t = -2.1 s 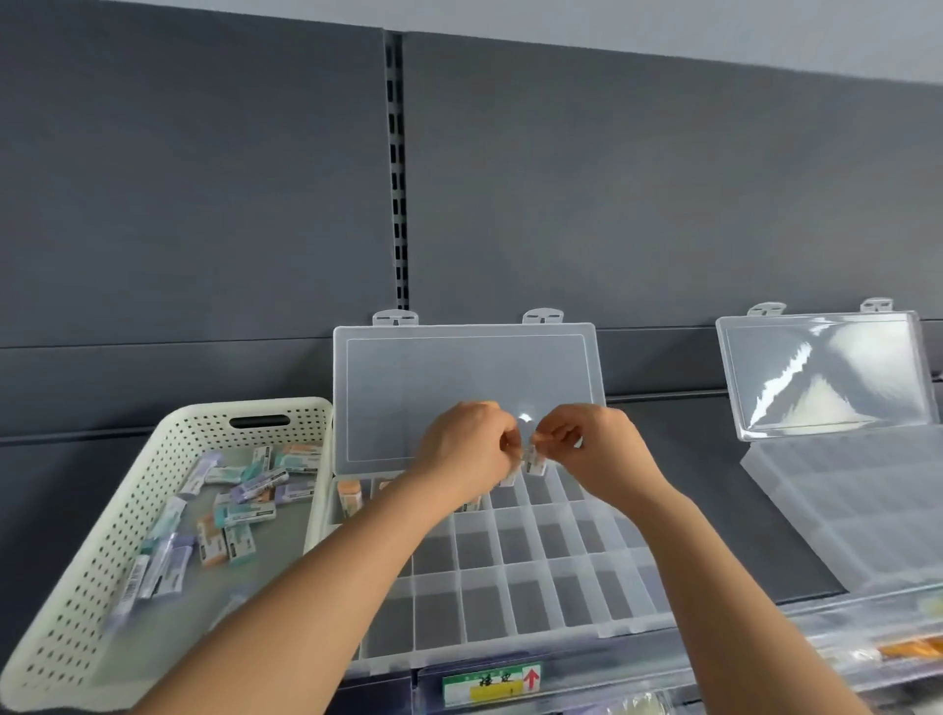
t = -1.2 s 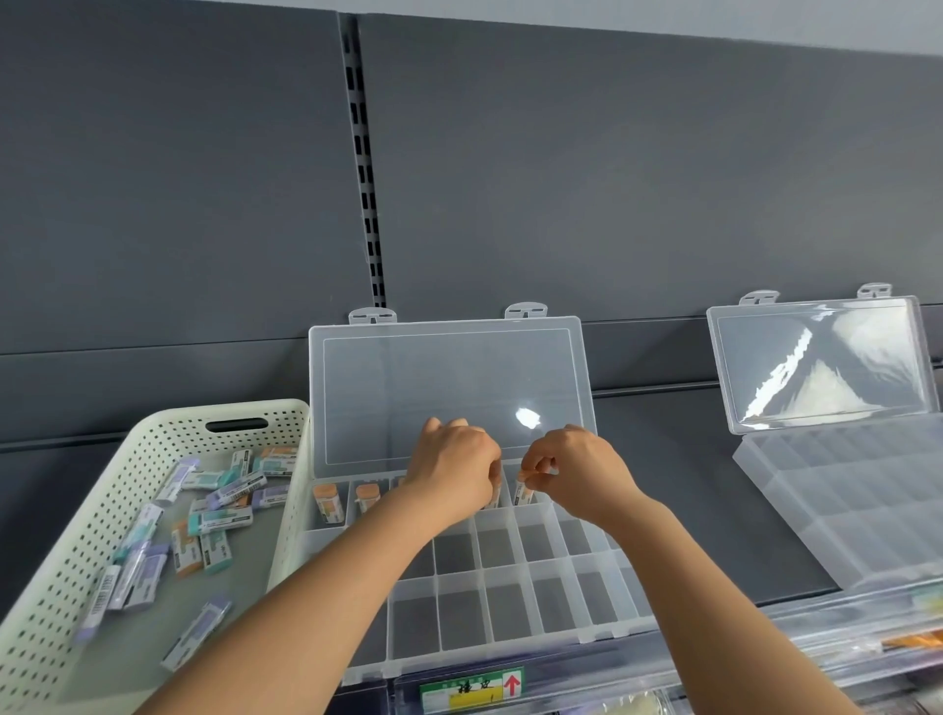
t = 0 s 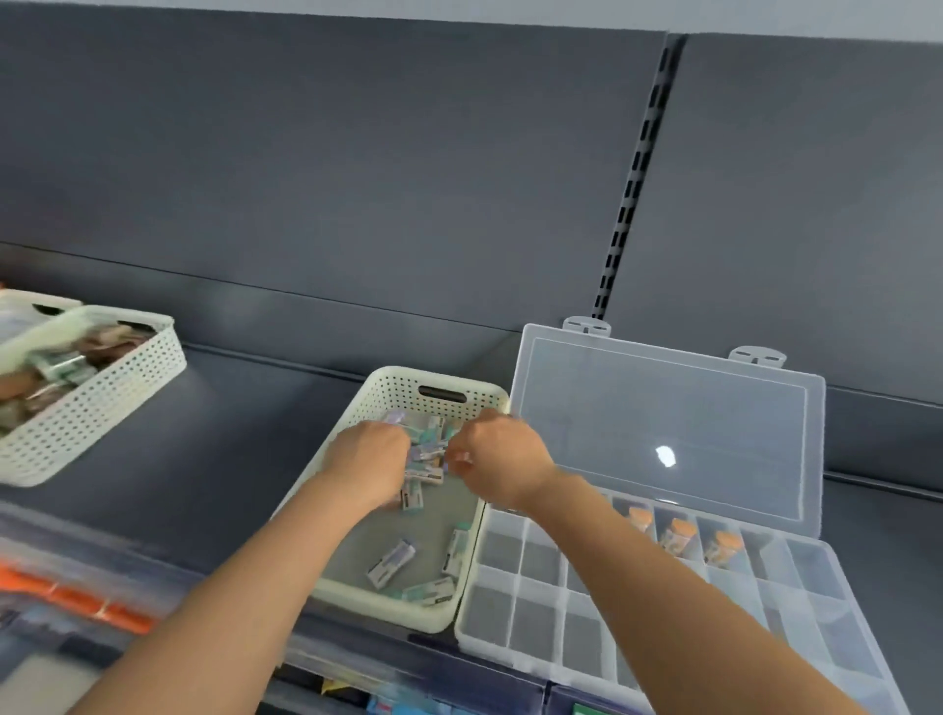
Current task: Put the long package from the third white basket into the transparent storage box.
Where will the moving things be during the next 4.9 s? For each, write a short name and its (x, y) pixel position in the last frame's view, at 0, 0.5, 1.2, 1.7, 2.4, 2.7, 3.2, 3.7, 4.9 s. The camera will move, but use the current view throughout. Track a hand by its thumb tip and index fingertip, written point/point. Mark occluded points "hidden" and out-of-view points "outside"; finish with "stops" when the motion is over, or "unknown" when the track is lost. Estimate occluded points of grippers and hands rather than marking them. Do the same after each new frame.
orange-capped long package: hidden hidden (390, 441) (575, 431) (788, 549) (783, 561) (786, 561) (777, 560) (766, 555)
orange-capped long package: hidden hidden (413, 443) (607, 408) (852, 560) (830, 572) (826, 572) (827, 577) (813, 568)
left hand: (374, 462)/(391, 460) (396, 492)/(389, 465) (388, 438)/(380, 460) (581, 415)/(579, 414) (794, 518)/(787, 518) (780, 531)/(772, 528) (787, 536)/(770, 533) (784, 535)/(761, 528) (363, 484)/(384, 476)
right hand: (461, 451)/(451, 455) (431, 449)/(432, 443) (433, 440)/(421, 436) (626, 396)/(620, 383) (859, 545)/(835, 538) (823, 548)/(803, 543) (820, 564)/(802, 553) (799, 554)/(796, 530) (438, 476)/(437, 462)

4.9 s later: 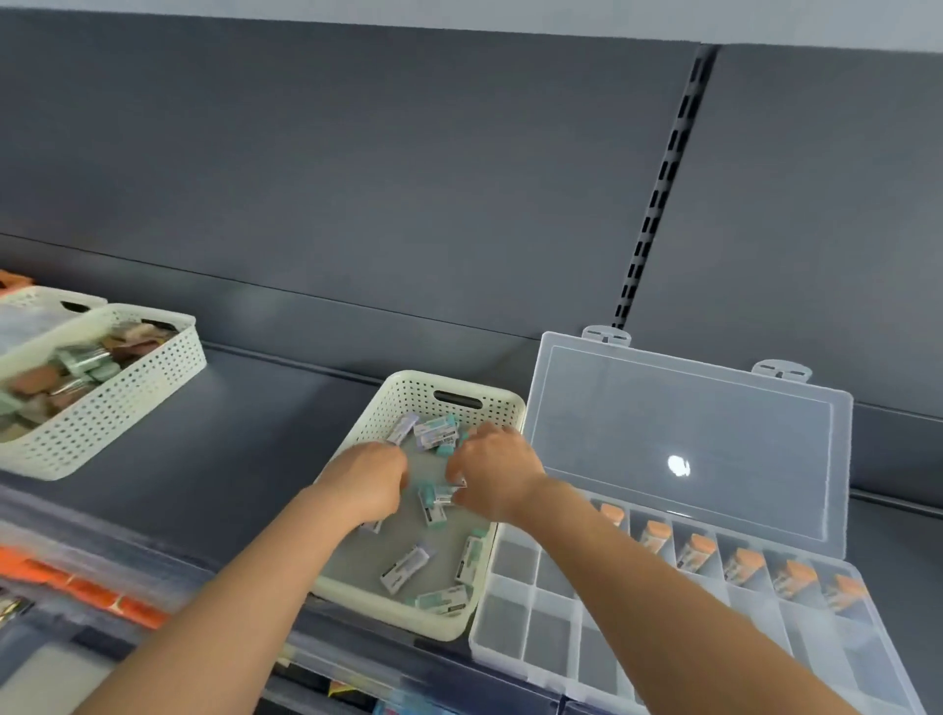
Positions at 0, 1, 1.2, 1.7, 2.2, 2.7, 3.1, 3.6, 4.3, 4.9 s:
teal-capped long package: (432, 506) (449, 531) (467, 451) (534, 532) (519, 556) (519, 556) (519, 559) (522, 563) (527, 569) (527, 569)
teal-capped long package: (446, 494) (478, 441) (515, 457) (563, 538) (554, 567) (556, 569) (556, 571) hidden hidden (555, 572)
teal-capped long package: (442, 600) (442, 600) (442, 600) (442, 600) (442, 600) (442, 600) (442, 600) (456, 599) (397, 471) (562, 488)
teal-capped long package: (471, 556) (471, 556) (471, 556) (471, 556) (471, 556) (471, 556) (471, 556) (471, 556) (450, 568) (594, 496)
left hand: (379, 488)/(400, 480) (455, 526)/(453, 496) (462, 450)/(477, 435) (537, 522)/(546, 518) (537, 552)/(529, 532) (538, 551)/(530, 532) (542, 552)/(537, 523) (455, 608)/(434, 599) (407, 475)/(405, 459) (570, 485)/(571, 467)
right hand: (454, 483)/(453, 468) (491, 444)/(488, 435) (527, 455)/(523, 448) (571, 526)/(565, 522) (554, 554)/(552, 546) (554, 555)/(553, 543) (533, 556)/(547, 533) (451, 523)/(446, 516) (431, 551)/(433, 521) (594, 483)/(592, 472)

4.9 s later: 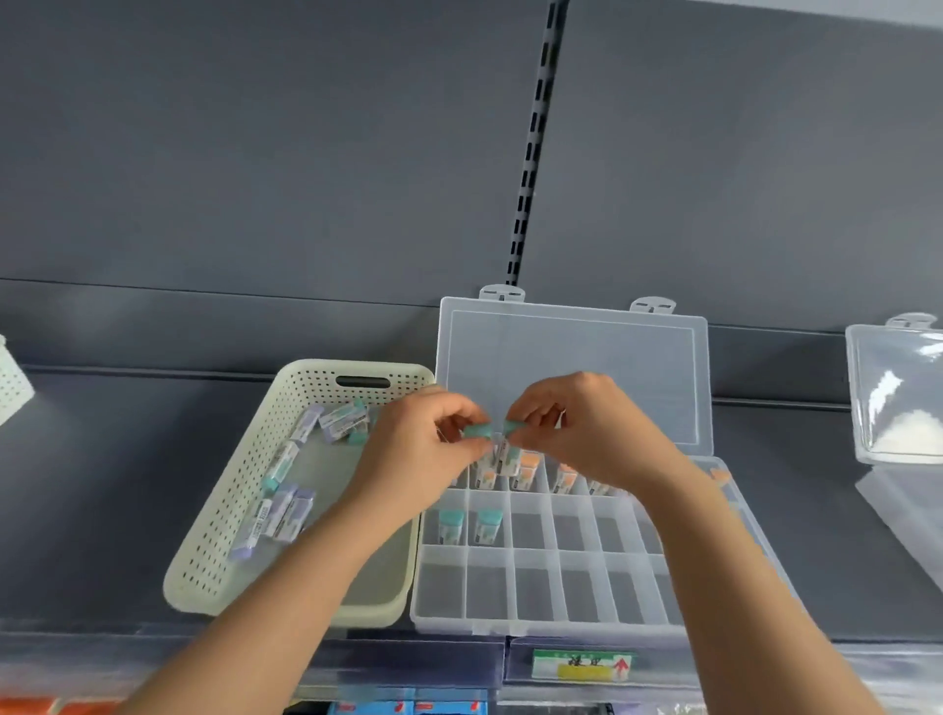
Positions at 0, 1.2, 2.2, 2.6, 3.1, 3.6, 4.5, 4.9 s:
teal-capped long package: (482, 447) (541, 526) hidden hidden (534, 529) stops
teal-capped long package: (513, 448) (579, 528) hidden hidden hidden (577, 527) stops
teal-capped long package: hidden hidden (357, 416) (353, 414) (361, 383) (569, 459) (628, 530) (626, 528)
teal-capped long package: hidden hidden (379, 423) (380, 436) (400, 389) (599, 454) (659, 533) (663, 531)
left hand: (489, 443)/(488, 425) (557, 506)/(559, 489) (312, 434)/(346, 398) (343, 421)/(340, 427) (368, 376)/(367, 359) (574, 453)/(579, 443) (637, 506)/(638, 496) (633, 510)/(632, 497)
right hand: (511, 435)/(508, 426) (575, 525)/(572, 509) (392, 420)/(389, 416) (394, 425)/(388, 414) (395, 383)/(401, 388) (596, 451)/(596, 438) (655, 527)/(655, 518) (653, 531)/(648, 510)

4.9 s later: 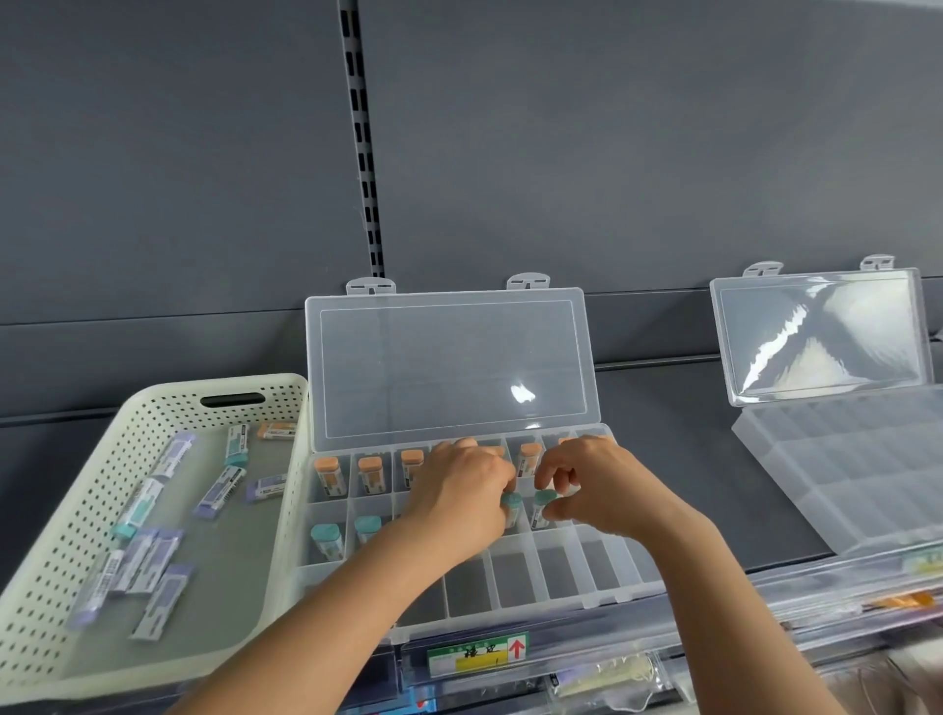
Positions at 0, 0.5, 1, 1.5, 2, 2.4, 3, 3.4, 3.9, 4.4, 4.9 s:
teal-capped long package: (139, 507) (139, 507) (155, 496) (172, 485) (188, 475) (175, 443) (379, 421) (575, 463) (603, 501) (598, 503) (576, 511)
teal-capped long package: (237, 444) (237, 444) (237, 444) (230, 430) (222, 414) (215, 401) (416, 402) (600, 440) (640, 490) (639, 499) (616, 506)
left hand: (515, 491)/(516, 477) (471, 449)/(466, 457) (158, 505)/(176, 509) (168, 528)/(163, 513) (159, 472)/(181, 463) (195, 441)/(179, 445) (383, 408)/(380, 395) (572, 443)/(566, 437) (603, 475)/(593, 460) (595, 480)/(585, 462) (545, 459)/(538, 456)
right hand: (537, 508)/(533, 488) (488, 449)/(491, 456) (257, 452)/(247, 450) (262, 465)/(233, 459) (253, 431)/(230, 430) (235, 392)/(226, 377) (422, 394)/(421, 376) (589, 427)/(584, 410) (619, 477)/(612, 464) (613, 492)/(608, 479) (564, 460)/(562, 446)

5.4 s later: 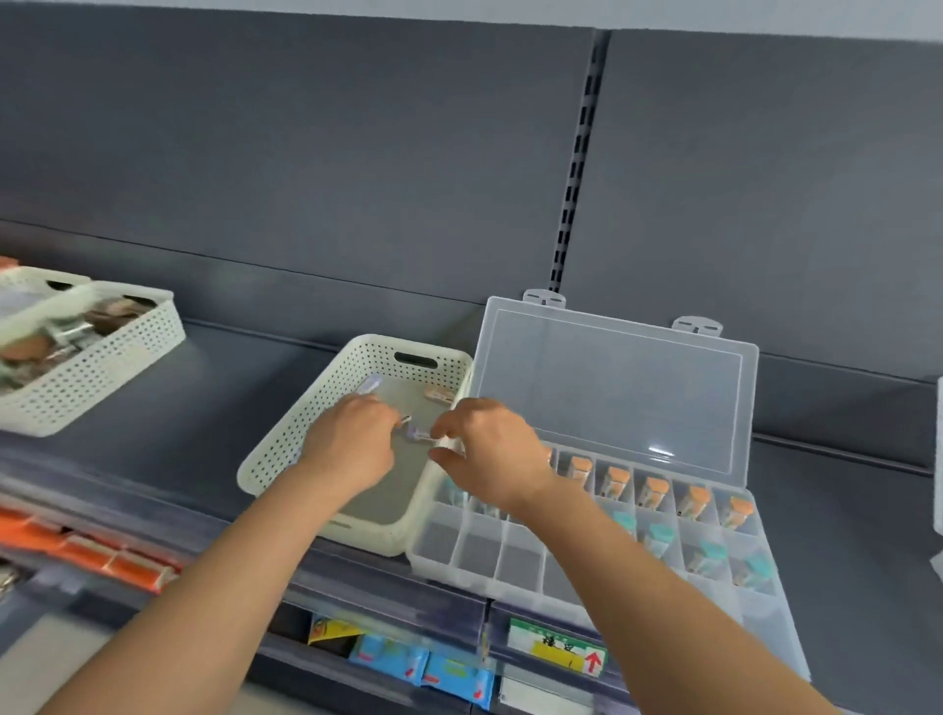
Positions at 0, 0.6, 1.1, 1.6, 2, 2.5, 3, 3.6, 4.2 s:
purple-capped long package: hidden hidden (345, 390) (420, 423) (445, 519) (438, 536) stops
purple-capped long package: (335, 485) (335, 485) (334, 479) (461, 438) (479, 532) (473, 548) stops
purple-capped long package: (420, 435) (420, 435) (420, 435) (420, 435) (420, 435) (420, 435) (420, 435) (408, 427) (397, 420)
left hand: (377, 432)/(394, 433) (335, 446)/(345, 440) (344, 391)/(346, 386) (427, 413)/(430, 411) (456, 508)/(461, 505) (450, 523)/(448, 521) (450, 530)/(450, 516) (366, 419)/(344, 429) (376, 410)/(373, 408)
right hand: (431, 443)/(427, 429) (309, 491)/(370, 452) (328, 480)/(349, 460) (461, 430)/(457, 421) (471, 517)/(475, 507) (457, 528)/(462, 525) (457, 533)/(466, 518) (388, 414)/(396, 404) (399, 412)/(407, 407)

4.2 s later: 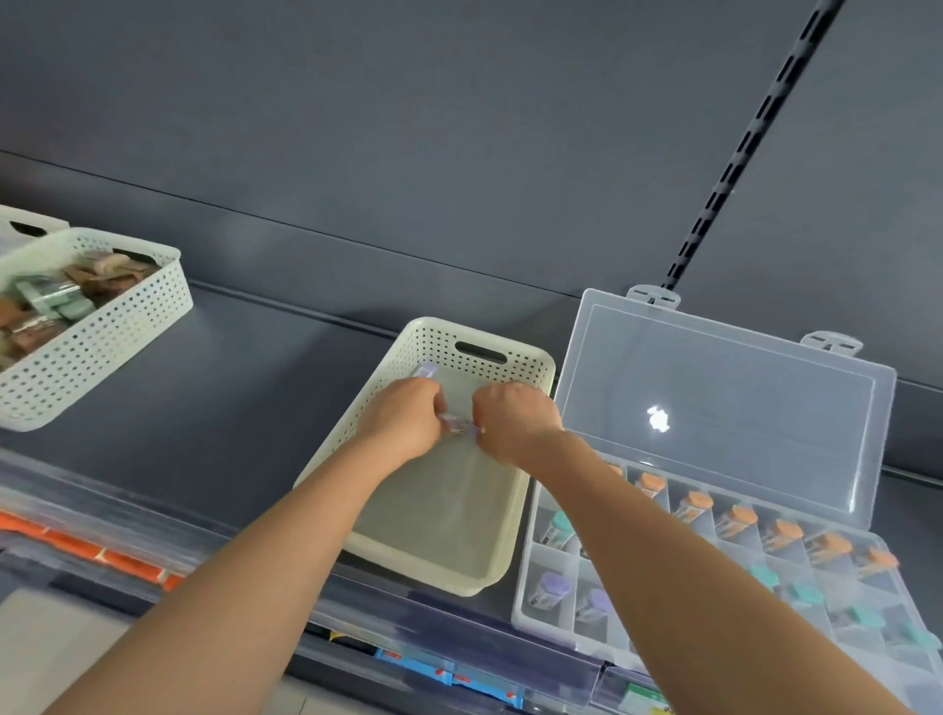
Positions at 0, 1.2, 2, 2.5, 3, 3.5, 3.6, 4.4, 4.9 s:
purple-capped long package: (449, 422) (670, 631) (657, 633) stops
purple-capped long package: (471, 429) (717, 646) (709, 654) stops
purple-capped long package: (366, 459) (366, 459) (366, 459) (380, 450) (394, 440) (408, 429) (421, 420) (787, 620) (757, 652)
purple-capped long package: (387, 455) (387, 455) (387, 455) (392, 448) (397, 441) (439, 418) (463, 408) (849, 636) (847, 694)
left hand: (446, 416)/(441, 413) (685, 617)/(685, 606) (689, 606)/(675, 574) (384, 455)/(396, 445) (357, 466)/(387, 441) (388, 414)/(392, 414) (409, 412)/(413, 415) (819, 623)/(831, 608) (807, 647)/(800, 631)
right hand: (475, 421)/(481, 413) (715, 616)/(707, 603) (688, 602)/(686, 575) (463, 474)/(456, 445) (389, 456)/(372, 437) (444, 412)/(444, 398) (474, 398)/(471, 391) (841, 622)/(845, 608) (833, 664)/(821, 648)

